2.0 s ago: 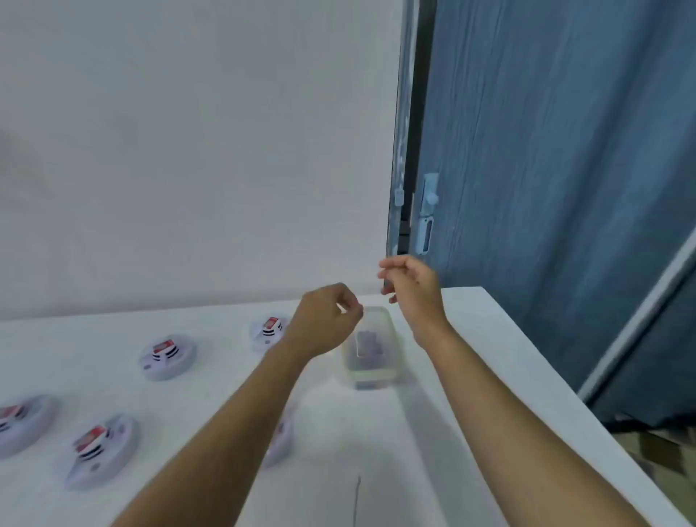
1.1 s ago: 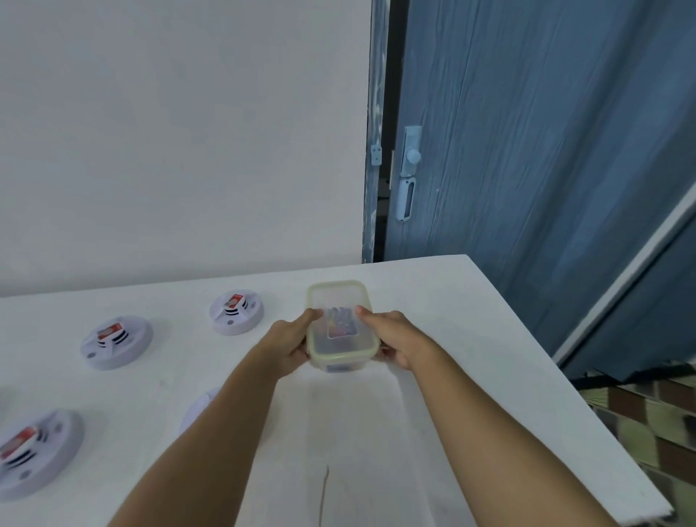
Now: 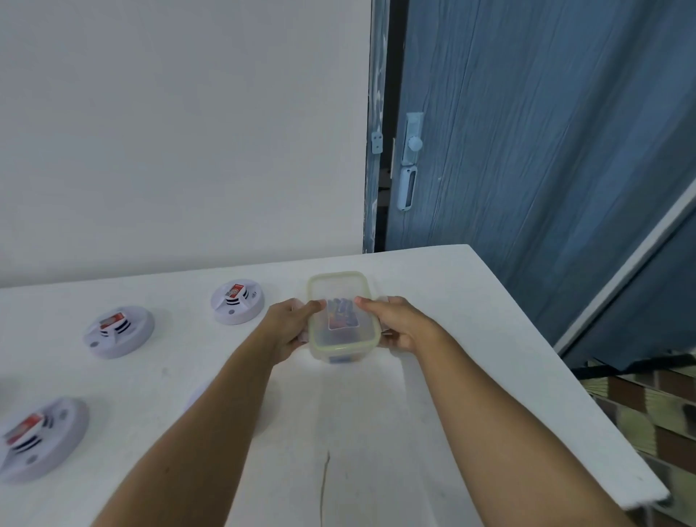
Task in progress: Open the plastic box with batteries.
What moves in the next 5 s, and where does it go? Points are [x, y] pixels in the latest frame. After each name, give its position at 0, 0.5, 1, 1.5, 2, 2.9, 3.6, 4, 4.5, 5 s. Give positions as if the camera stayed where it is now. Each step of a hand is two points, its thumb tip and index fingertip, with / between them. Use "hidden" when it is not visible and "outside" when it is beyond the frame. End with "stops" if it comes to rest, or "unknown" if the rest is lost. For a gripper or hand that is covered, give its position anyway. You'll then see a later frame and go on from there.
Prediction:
clear lid with green rim: [343, 313] [346, 304] [345, 314] [343, 312] [337, 315] [332, 308] [333, 292] [348, 352] [355, 424] [352, 431]
clear plastic battery box: [343, 326] [347, 321] [345, 323] [343, 323] [339, 328] [335, 322] [327, 313] stops
left hand: [323, 303]/[310, 312] [366, 343]/[352, 318] [333, 351]/[345, 355] [338, 374]/[343, 355] [332, 264]/[327, 270] [325, 264]/[321, 259] [304, 266]/[285, 259] [287, 301]/[297, 338] [323, 413]/[300, 402] [319, 416]/[296, 401]
right hand: [352, 299]/[357, 311] [359, 301]/[367, 313] [381, 324]/[378, 329] [375, 311]/[370, 321] [355, 285]/[368, 293] [345, 279]/[359, 287] [363, 274]/[370, 262] [406, 308]/[399, 328] [377, 391]/[389, 367] [373, 394]/[379, 364]

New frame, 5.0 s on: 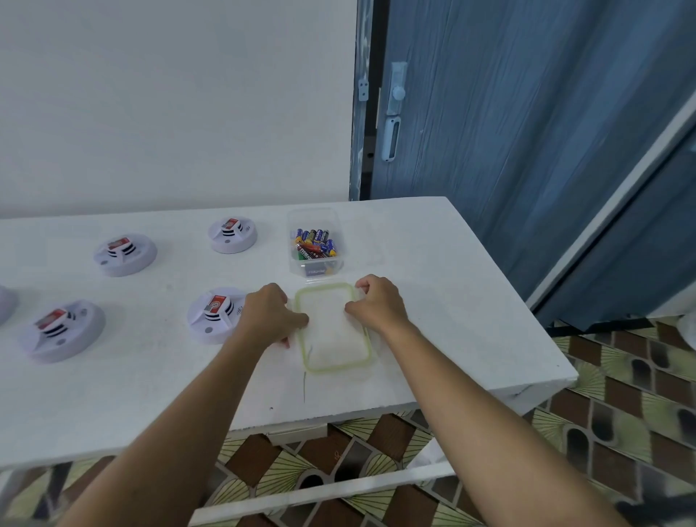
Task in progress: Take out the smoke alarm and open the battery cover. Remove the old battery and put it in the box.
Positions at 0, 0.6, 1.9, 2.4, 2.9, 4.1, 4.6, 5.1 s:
round white smoke alarm: [217, 314] [225, 308] [238, 281] [234, 278] [234, 276] [255, 273] [263, 277] [267, 273]
flat white battery cover plate: hidden hidden [252, 281] [251, 281] [249, 276] [213, 311] [212, 311] [196, 326]
left hand: [305, 319]/[286, 307] [260, 323]/[242, 285] [216, 255]/[214, 266] [248, 280]/[232, 256] [239, 271]/[228, 261] [222, 308]/[200, 298] [222, 305]/[204, 283] [263, 287]/[254, 272]
right hand: [351, 306]/[357, 285] [269, 296]/[260, 288] [261, 250]/[228, 260] [255, 246]/[232, 257] [243, 243]/[230, 252] [272, 245]/[257, 253] [284, 251]/[260, 258] [289, 246]/[262, 253]

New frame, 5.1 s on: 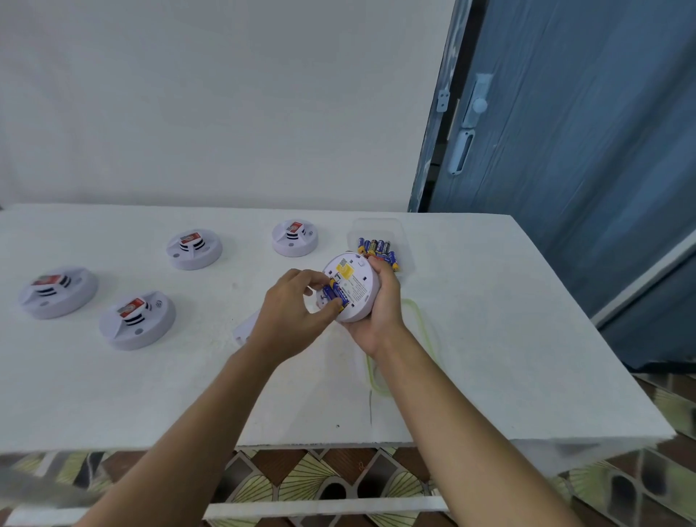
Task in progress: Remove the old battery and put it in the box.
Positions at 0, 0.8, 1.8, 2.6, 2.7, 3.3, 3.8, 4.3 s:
round white smoke alarm: [349, 287] [359, 286] [447, 302] [448, 296] [447, 296] [442, 296] [438, 295] [451, 294]
blue and yellow battery: [331, 298] [340, 293] [393, 313] hidden hidden hidden [405, 343] [405, 343]
blue and yellow battery: [338, 292] [348, 291] [433, 308] [435, 303] [434, 304] [431, 306] [424, 300] [398, 322]
left hand: [338, 299]/[328, 282] [359, 300]/[335, 284] [386, 312]/[390, 308] [435, 313]/[428, 286] [437, 314]/[430, 291] [432, 310]/[425, 309] [415, 312]/[418, 299] [388, 322]/[398, 312]
right hand: [364, 259]/[337, 264] [374, 257]/[350, 260] [465, 280]/[449, 282] [465, 270]/[444, 265] [463, 271]/[441, 267] [456, 270]/[437, 277] [451, 270]/[438, 269] [469, 272]/[454, 271]

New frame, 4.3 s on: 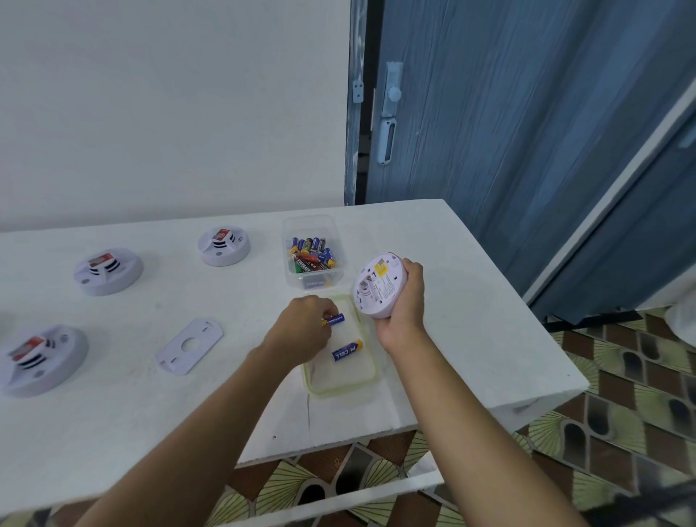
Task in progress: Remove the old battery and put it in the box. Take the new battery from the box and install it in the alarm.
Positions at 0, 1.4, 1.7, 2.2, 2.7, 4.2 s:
round white smoke alarm: [380, 285] [381, 257] [375, 261] [369, 268] [367, 270] [361, 271]
black battery: hidden hidden [340, 223] [350, 259] [350, 264] [343, 266]
left hand: [324, 321]/[334, 309] [307, 249]/[318, 250] [340, 225]/[343, 223] [346, 245]/[339, 252] [341, 252]/[339, 259] [341, 254]/[327, 261]
right hand: [394, 261]/[379, 262] [400, 235]/[383, 238] [395, 242]/[382, 247] [386, 247]/[362, 245] [385, 250]/[360, 248] [381, 250]/[354, 244]

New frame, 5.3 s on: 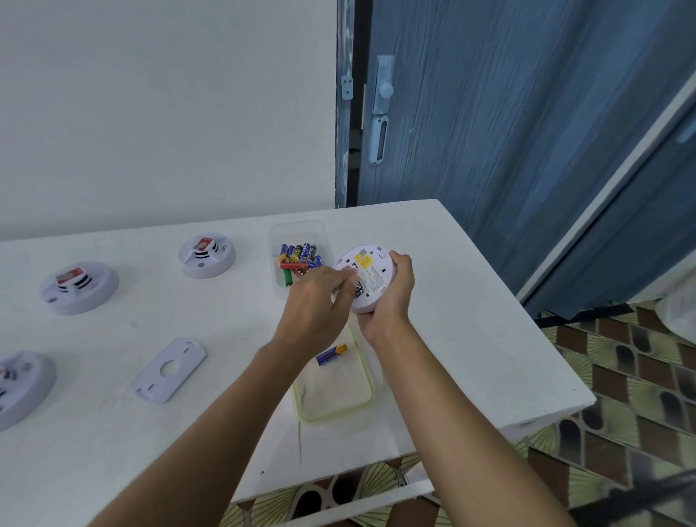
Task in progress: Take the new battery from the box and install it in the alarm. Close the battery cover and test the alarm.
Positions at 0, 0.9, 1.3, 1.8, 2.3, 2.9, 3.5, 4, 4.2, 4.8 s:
round white smoke alarm: [365, 277] [371, 260] [369, 262] [368, 265] [365, 265] [355, 269] [329, 273] [293, 284] [280, 296] [249, 310]
flat white battery cover plate: [170, 369] [170, 369] [170, 369] [170, 369] [170, 369] [170, 369] [170, 369] [177, 361] [179, 358] [168, 371]
black battery: [357, 286] [363, 264] [360, 264] [358, 268] [354, 267] [343, 273] [318, 279] [282, 291] [269, 303] [237, 317]
black battery: hidden hidden [318, 274] [339, 240] [331, 269] [335, 279] [308, 285] [275, 299] [262, 310] [230, 325]
left hand: [351, 275]/[353, 288] [307, 272]/[325, 279] [311, 270]/[318, 271] [341, 241]/[334, 233] [338, 271]/[344, 258] [340, 291]/[339, 277] [312, 308]/[293, 303] [247, 314]/[235, 323] [209, 371]/[186, 330] [179, 360]/[177, 347]
right hand: [384, 253]/[362, 257] [388, 239]/[376, 243] [387, 240]/[372, 243] [388, 243]/[368, 245] [386, 243]/[362, 240] [377, 247]/[349, 246] [351, 250]/[319, 246] [313, 257]/[284, 257] [301, 266]/[272, 264] [271, 276]/[241, 282]

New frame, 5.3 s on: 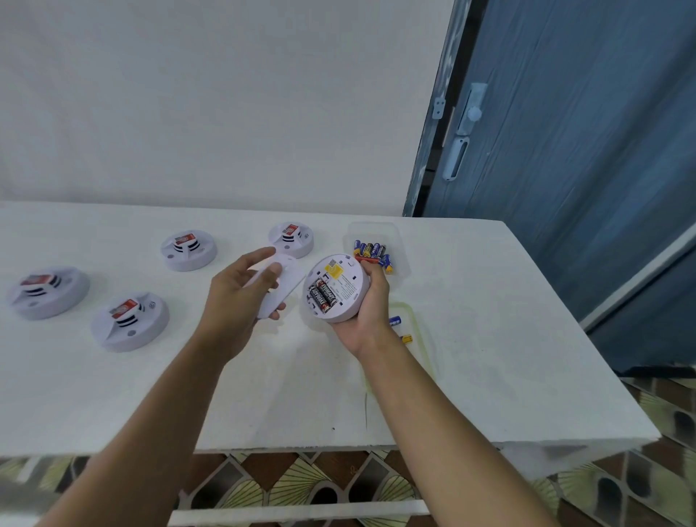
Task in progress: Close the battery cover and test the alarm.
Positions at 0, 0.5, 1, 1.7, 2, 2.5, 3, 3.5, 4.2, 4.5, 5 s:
round white smoke alarm: [336, 288] [335, 287] [337, 290] [332, 289] [333, 289] [328, 289] [334, 288] [336, 286] [330, 278] [309, 263] [305, 267]
flat white battery cover plate: [276, 284] [313, 283] [315, 283] [323, 286] [326, 284] [323, 285] [328, 285] [330, 283] [329, 268] hidden hidden
left hand: [278, 266]/[277, 254] [335, 286]/[307, 248] [326, 275]/[318, 269] [339, 280]/[315, 257] [342, 279]/[317, 255] [338, 277]/[314, 257] [337, 296]/[322, 255] [341, 299]/[328, 252] [317, 304]/[315, 267] [288, 261]/[299, 258] [309, 289]/[292, 248]
right hand: [356, 261]/[331, 264] [352, 263]/[325, 263] [357, 263]/[326, 266] [348, 260]/[323, 265] [351, 259]/[325, 265] [345, 259]/[320, 265] [349, 258]/[324, 265] [353, 257]/[325, 264] [358, 254]/[323, 263] [338, 253]/[327, 260] [324, 263]/[330, 261]

